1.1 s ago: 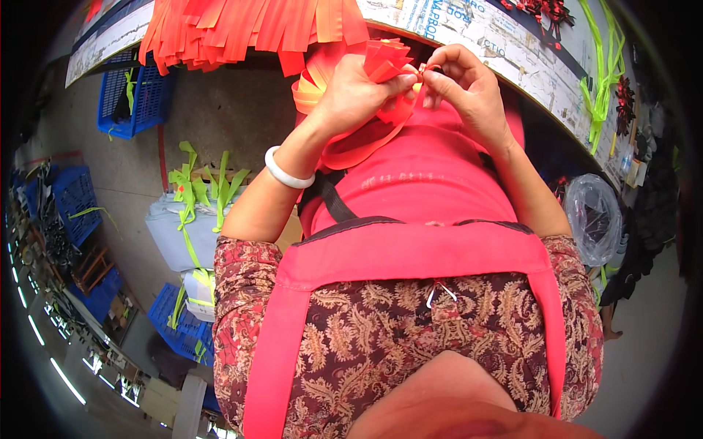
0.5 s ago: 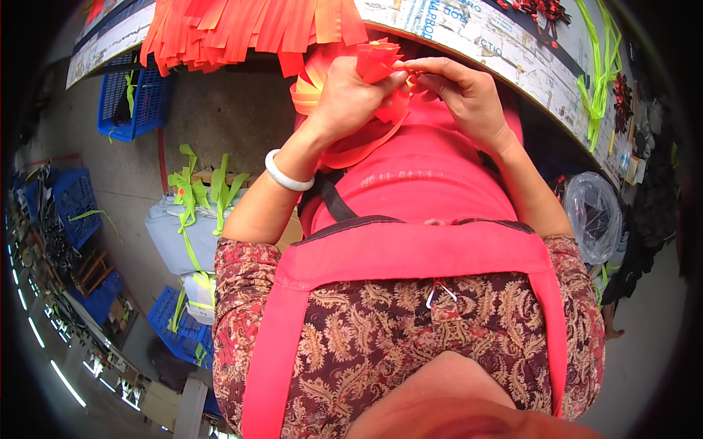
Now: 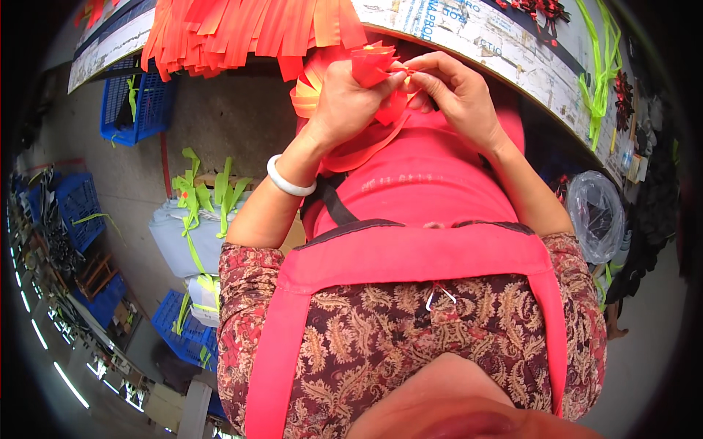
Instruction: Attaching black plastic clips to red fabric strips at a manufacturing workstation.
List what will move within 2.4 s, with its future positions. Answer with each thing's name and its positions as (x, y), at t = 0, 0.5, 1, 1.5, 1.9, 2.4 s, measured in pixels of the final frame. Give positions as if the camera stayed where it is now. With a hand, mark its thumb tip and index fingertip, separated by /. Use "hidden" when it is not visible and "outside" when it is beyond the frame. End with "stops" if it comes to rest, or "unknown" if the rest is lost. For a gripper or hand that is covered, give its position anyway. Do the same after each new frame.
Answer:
bundle of red fabric strips: (351, 99) (352, 99) (349, 94) (374, 85) (364, 85) (361, 73)
black plastic clip with red tip: hidden (428, 94) (412, 75) (424, 85) (427, 90) (418, 86)
left hand: (401, 76)/(404, 71) (400, 80)/(403, 72) (399, 69)/(402, 65) (420, 66)/(424, 55) (412, 63)/(418, 53) (405, 54)/(407, 49)
right hand: (418, 74)/(411, 68) (419, 65)/(410, 71) (413, 86)/(412, 67) (457, 61)/(441, 42) (433, 61)/(423, 63) (442, 62)/(429, 62)

